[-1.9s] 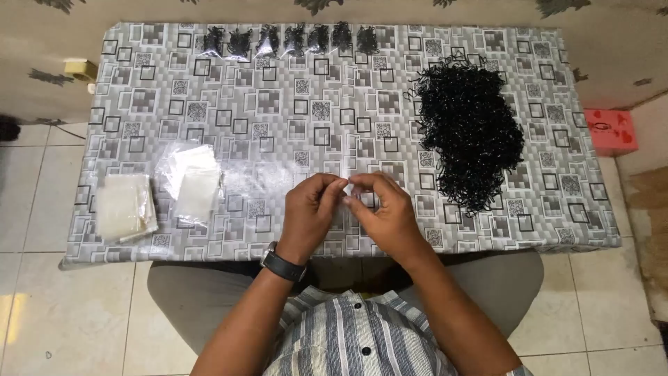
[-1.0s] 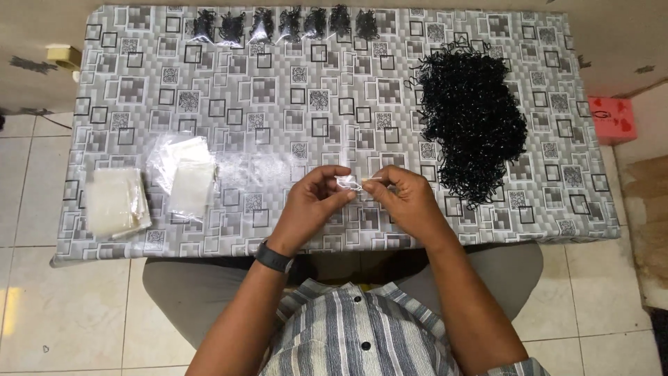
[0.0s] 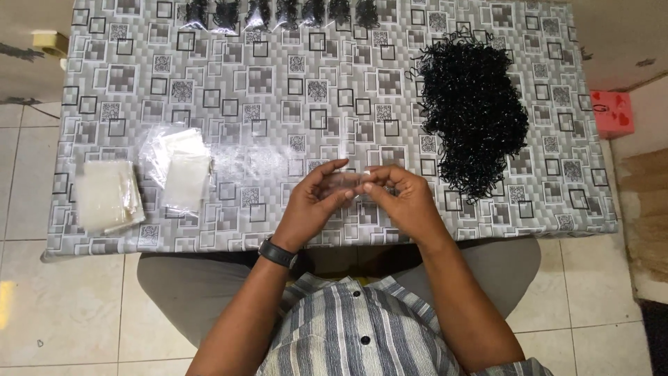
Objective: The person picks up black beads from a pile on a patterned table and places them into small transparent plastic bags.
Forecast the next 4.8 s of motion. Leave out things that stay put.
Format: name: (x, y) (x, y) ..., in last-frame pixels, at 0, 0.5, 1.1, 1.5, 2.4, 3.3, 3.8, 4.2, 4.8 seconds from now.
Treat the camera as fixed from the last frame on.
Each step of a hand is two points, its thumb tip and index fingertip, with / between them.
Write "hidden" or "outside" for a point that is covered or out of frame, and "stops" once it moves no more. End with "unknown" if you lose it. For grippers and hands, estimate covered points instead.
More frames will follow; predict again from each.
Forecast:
small clear plastic bag: (350, 183) (362, 184) (371, 176) (363, 179) (361, 175) (346, 146) (347, 144) (336, 135) (337, 133)
pinch of small black bands: hidden hidden hidden hidden hidden (387, 117) (365, 131) hidden hidden
left hand: (352, 195)/(346, 157) (365, 203)/(367, 160) (368, 194)/(367, 163) (344, 168)/(354, 161) (361, 181)/(360, 148) (357, 152)/(345, 112) (356, 152)/(341, 114) (350, 143)/(334, 106) (349, 143)/(332, 108)
right hand: (367, 187)/(364, 180) (374, 191)/(354, 179) (388, 186)/(368, 172) (385, 188)/(363, 177) (398, 177)/(392, 155) (393, 118)/(396, 111) (371, 128)/(367, 123) (383, 144)/(380, 132) (447, 132)/(447, 125)

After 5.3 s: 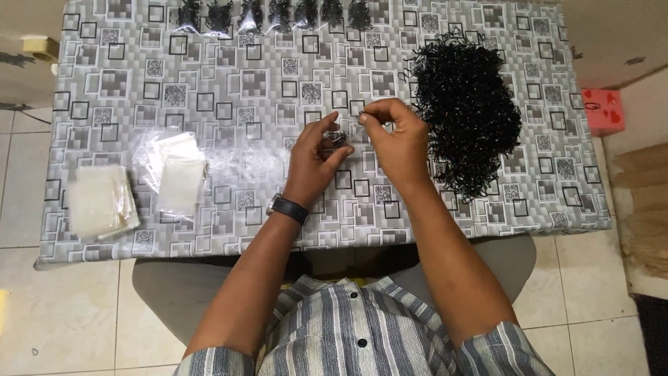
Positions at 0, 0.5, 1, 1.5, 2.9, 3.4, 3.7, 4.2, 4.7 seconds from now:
pinch of small black bands: (360, 116) (360, 121) (356, 130) hidden hidden hidden hidden hidden hidden
left hand: (351, 149)/(336, 113) (351, 148)/(336, 112) (350, 148)/(335, 112) (342, 142)/(323, 109) (347, 147)/(332, 112) stops
right hand: (363, 118)/(365, 110) (366, 124)/(359, 110) (363, 127)/(352, 111) (360, 143)/(356, 128) (366, 120)/(359, 113) (361, 118)/(348, 97) (364, 111)/(354, 93) (445, 130)/(450, 125) (385, 106)/(386, 96)

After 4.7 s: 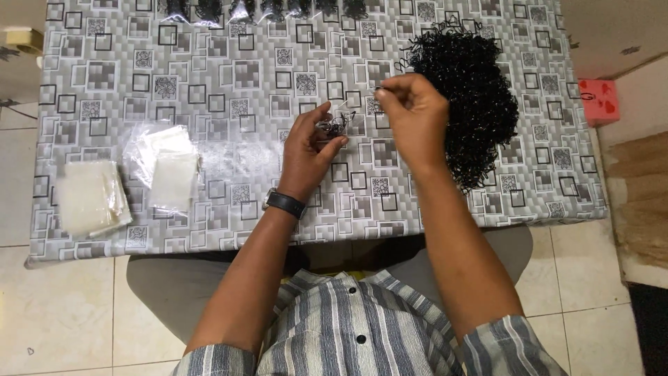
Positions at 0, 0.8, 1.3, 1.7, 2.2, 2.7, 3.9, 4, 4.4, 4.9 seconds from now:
pinch of small black bands: (376, 92) (350, 117) hidden hidden hidden hidden hidden hidden hidden hidden
right hand: (382, 95)/(383, 85) (357, 112)/(352, 103) (374, 99)/(366, 89) (393, 126)/(388, 117) (354, 120)/(346, 113) (354, 125)/(355, 117) (360, 109)/(348, 100) (367, 105)/(357, 96) (359, 108)/(353, 103) (351, 137)/(342, 122)

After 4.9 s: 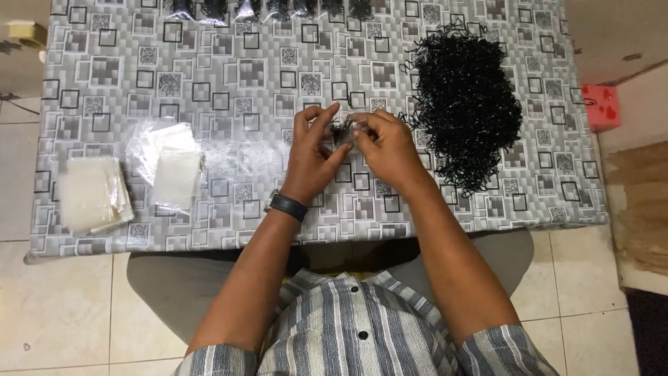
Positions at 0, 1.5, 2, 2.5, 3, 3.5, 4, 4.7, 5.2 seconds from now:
pinch of small black bands: hidden hidden hidden (366, 103) (351, 124) (354, 124) hidden hidden hidden
right hand: (356, 136)/(348, 121) (355, 127)/(362, 107) (447, 116)/(447, 104) (372, 107)/(375, 97) (359, 127)/(354, 120) (362, 119)/(357, 113) (374, 132)/(374, 118) (434, 120)/(438, 114) (363, 121)/(363, 112)

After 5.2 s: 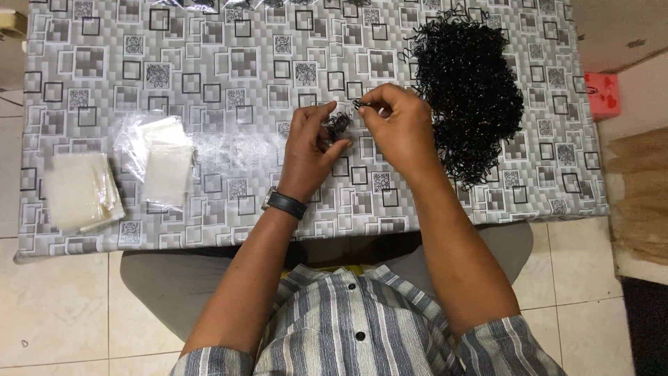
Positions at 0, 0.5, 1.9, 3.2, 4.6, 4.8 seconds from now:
small clear plastic bag: (337, 123) (338, 123) (343, 127) (348, 131) (377, 59) (391, 7)
left hand: (348, 140)/(333, 102) (348, 141)/(334, 103) (340, 137)/(334, 116) (348, 154)/(343, 122) (339, 135)/(318, 94) (338, 137)/(334, 105)
right hand: (362, 114)/(362, 104) (367, 113)/(361, 96) (347, 132)/(349, 121) (343, 139)/(349, 140) (389, 83)/(390, 72) (408, 29)/(405, 15)

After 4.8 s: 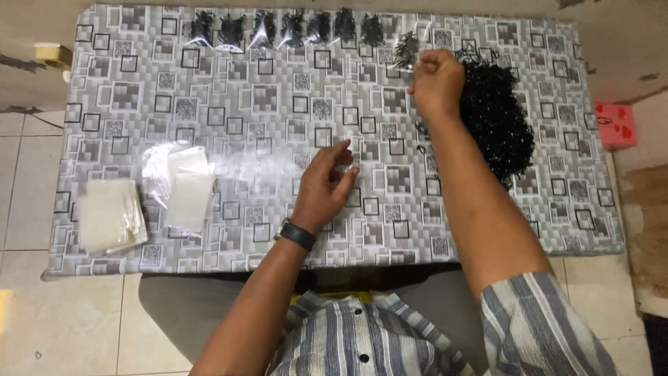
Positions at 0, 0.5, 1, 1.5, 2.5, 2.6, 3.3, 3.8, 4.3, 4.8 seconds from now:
small clear plastic bag: (406, 49) (404, 29) stops
small clear plastic bag: hidden hidden hidden hidden hidden (196, 204) (195, 174) (360, 163) (363, 167) (369, 176)
left hand: (354, 171)/(350, 141) (354, 162)/(353, 140) (356, 161)/(354, 137) (356, 163)/(355, 138) (200, 192)/(197, 190) (202, 192)/(200, 190) (185, 167)/(183, 163) (355, 166)/(352, 159) (354, 163)/(355, 162) (371, 179)/(363, 173)
right hand: (422, 69)/(420, 57) (422, 38)/(425, 26) (424, 100)/(439, 87) (389, 108)/(406, 85) (431, 143)/(439, 128) (433, 145)/(440, 130) (437, 141)/(434, 134) (366, 173)/(369, 165) (371, 174)/(372, 163) (376, 177)/(374, 187)

